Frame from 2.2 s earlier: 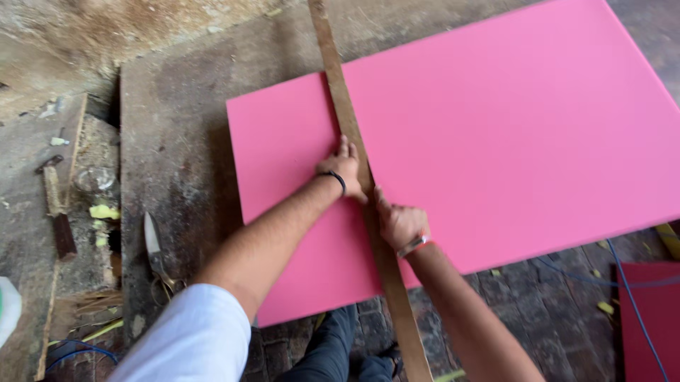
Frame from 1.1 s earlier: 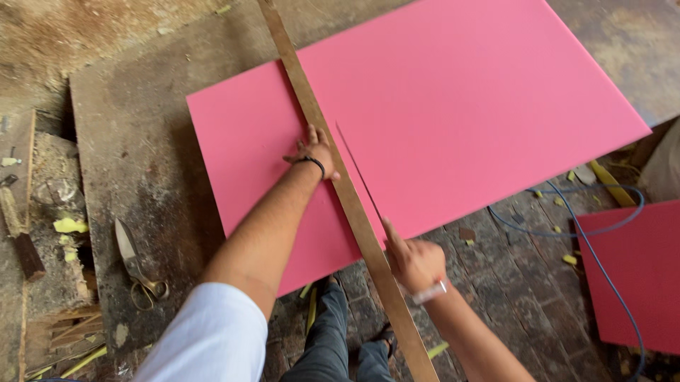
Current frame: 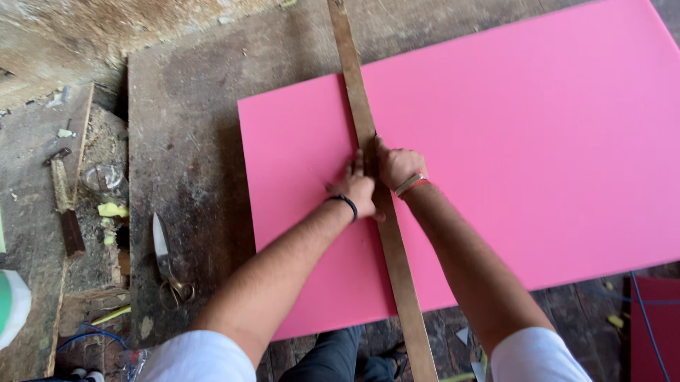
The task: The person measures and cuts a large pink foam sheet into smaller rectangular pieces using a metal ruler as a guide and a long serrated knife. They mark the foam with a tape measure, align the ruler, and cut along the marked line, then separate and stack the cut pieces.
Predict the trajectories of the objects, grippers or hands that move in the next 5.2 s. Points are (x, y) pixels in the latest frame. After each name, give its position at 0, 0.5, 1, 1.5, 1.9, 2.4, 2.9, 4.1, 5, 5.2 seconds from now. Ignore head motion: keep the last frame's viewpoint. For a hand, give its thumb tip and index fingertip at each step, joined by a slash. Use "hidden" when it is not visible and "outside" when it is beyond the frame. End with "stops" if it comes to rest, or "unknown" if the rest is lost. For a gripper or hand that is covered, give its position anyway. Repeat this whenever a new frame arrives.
long serrated knife: (375, 132) (402, 258) (415, 298) outside (423, 253) (373, 99) (370, 101) (421, 307) (468, 304) (422, 258)
long brown straightedge ruler: (377, 183) (375, 183) (378, 197) (380, 193) (378, 182) (383, 189) (381, 184) (382, 197) (385, 194) (386, 199)
left hand: (381, 225)/(372, 168) (382, 213)/(370, 152) (395, 272)/(382, 200) (398, 272)/(383, 200) (389, 210)/(371, 152) (385, 231)/(373, 169) (384, 228)/(369, 158) (397, 275)/(387, 202) (404, 263)/(388, 224) (394, 282)/(385, 250)
right hand: (382, 159)/(379, 136) (414, 304)/(412, 271) (423, 346)/(422, 307) outside (437, 315)/(448, 286) (381, 136)/(384, 115) (375, 118)/(375, 106) (420, 348)/(427, 312) outside/(461, 373) (421, 304)/(414, 305)

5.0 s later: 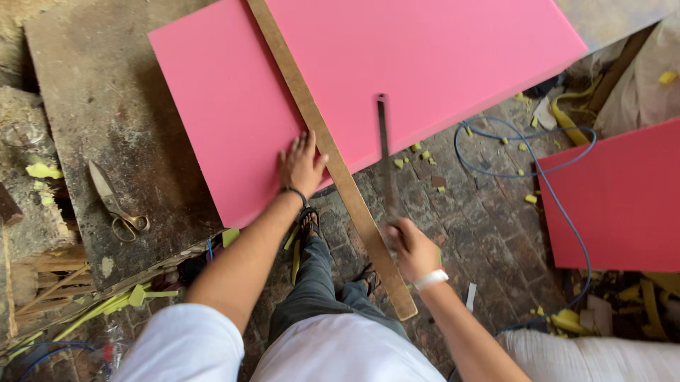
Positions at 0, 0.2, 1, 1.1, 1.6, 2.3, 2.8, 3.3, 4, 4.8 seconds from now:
long serrated knife: (387, 170) (344, 144) (459, 51) (393, 54) (278, 10) (274, 6) (285, 27) (309, 73) (309, 84) (361, 187)
long brown straightedge ruler: (301, 93) (304, 99) (398, 43) (405, 40) stops
left hand: (331, 152)/(311, 123) (327, 171)/(314, 148) (296, 125)/(276, 99) (292, 101)/(271, 74) (282, 58)/(260, 34) (284, 59)/(262, 35) (283, 58)/(262, 33) (281, 54)/(260, 29) (316, 146)/(288, 120) (311, 131)/(285, 108)
right hand: (392, 233)/(394, 226) (352, 183)/(348, 187) (459, 105)/(455, 107) (414, 97)/(408, 99) (295, 43)/(294, 25) (290, 39)/(290, 18) (301, 57)/(294, 35) (320, 96)/(312, 74) (322, 108)/(313, 87) (375, 225)/(369, 200)

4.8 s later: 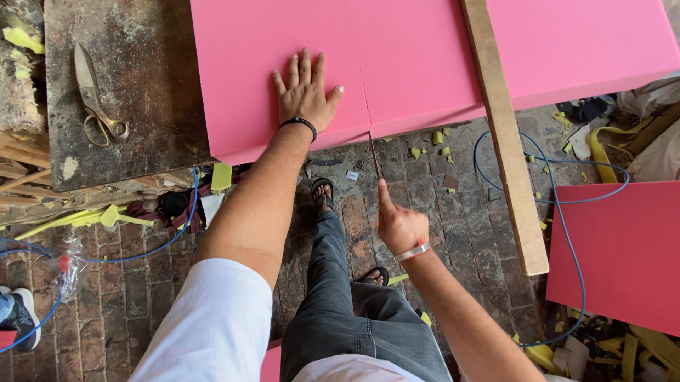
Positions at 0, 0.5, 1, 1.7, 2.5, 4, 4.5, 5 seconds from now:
long serrated knife: (377, 164) (398, 225) outside outside outside (387, 203) (389, 94) outside
left hand: (340, 85)/(318, 50) (343, 95)/(320, 62) (330, 38)/(308, 3) outside outside (330, 109)/(311, 74) (326, 55)/(311, 23) outside
right hand: (381, 210)/(383, 180) (407, 287)/(411, 258) (368, 47)/(376, 12) outside (359, 26)/outside (399, 269)/(401, 238) (401, 164)/(415, 130) (351, 12)/outside

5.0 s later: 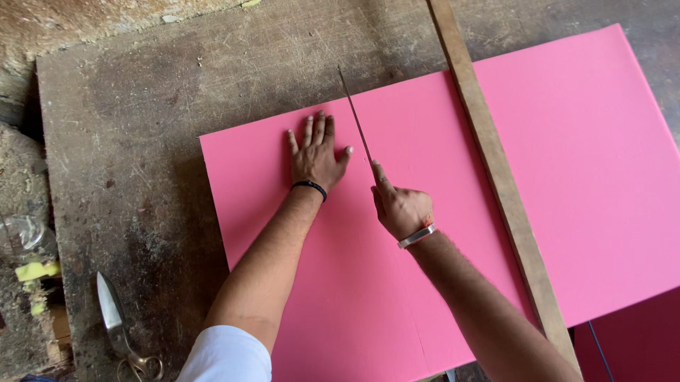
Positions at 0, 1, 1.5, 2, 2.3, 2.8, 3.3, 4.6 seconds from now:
long serrated knife: (361, 133) (356, 126) (366, 160) (384, 224) (407, 298) (424, 350) (447, 381) (350, 110)
left hand: (349, 149)/(327, 116) (345, 152)/(328, 118) (364, 229)/(340, 196) (364, 270)/(336, 238) (364, 290)/(335, 255) (383, 328)/(345, 280) (350, 335)/(352, 289) (350, 163)/(329, 123)
right hand: (375, 191)/(377, 161) (366, 156)/(362, 129) (376, 186)/(368, 159) (397, 253)/(387, 222) (413, 320)/(407, 294) outside/(436, 376) outside (358, 160)/(361, 132)

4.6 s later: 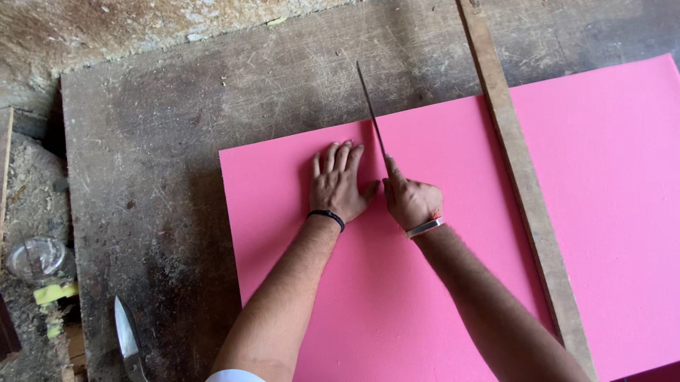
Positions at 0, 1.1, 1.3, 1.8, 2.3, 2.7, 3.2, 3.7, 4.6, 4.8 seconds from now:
long serrated knife: (378, 132) (388, 191) (392, 209) (429, 362) outside (427, 305) (386, 146) (374, 126) (402, 235) (404, 249)
left hand: (377, 186)/(356, 143) (383, 278)/(363, 240) (378, 312)/(352, 273) (375, 286)/(351, 248) (371, 292)/(349, 253) (368, 254)/(351, 218) (368, 188)/(337, 152) (368, 195)/(336, 158) (366, 207)/(343, 172) (387, 302)/(361, 267)
right hand: (385, 182)/(390, 154) (394, 214)/(390, 189) (400, 236)/(395, 207) outside/(435, 375) outside (446, 376)/(453, 348) (395, 198)/(398, 169) (385, 175)/(387, 149) (411, 264)/(404, 234) (415, 281)/(406, 248)

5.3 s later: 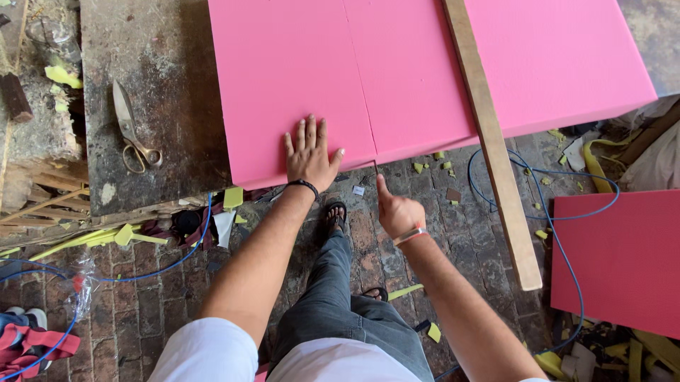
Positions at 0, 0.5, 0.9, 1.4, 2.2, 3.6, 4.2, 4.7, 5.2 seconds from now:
long serrated knife: (377, 170) (383, 210) (395, 249) (353, 11) outside (351, 48) (366, 110) (379, 188) (399, 240)
left hand: (341, 148)/(320, 117) (339, 153)/(318, 121) (336, 151)/(315, 117) (329, 66)/(309, 32) (332, 37)/outside (361, 164)/(334, 118) (346, 147)/(332, 98) (349, 140)/(333, 94) (351, 145)/(334, 107)
right hand: (380, 201)/(381, 176) (387, 251)/(389, 225) (412, 308)/(416, 279) (354, 65)/(361, 36) (352, 33)/(355, 11) (358, 60)/(355, 56) (370, 124)/(369, 118) (383, 226)/(384, 197) (420, 304)/(421, 272)

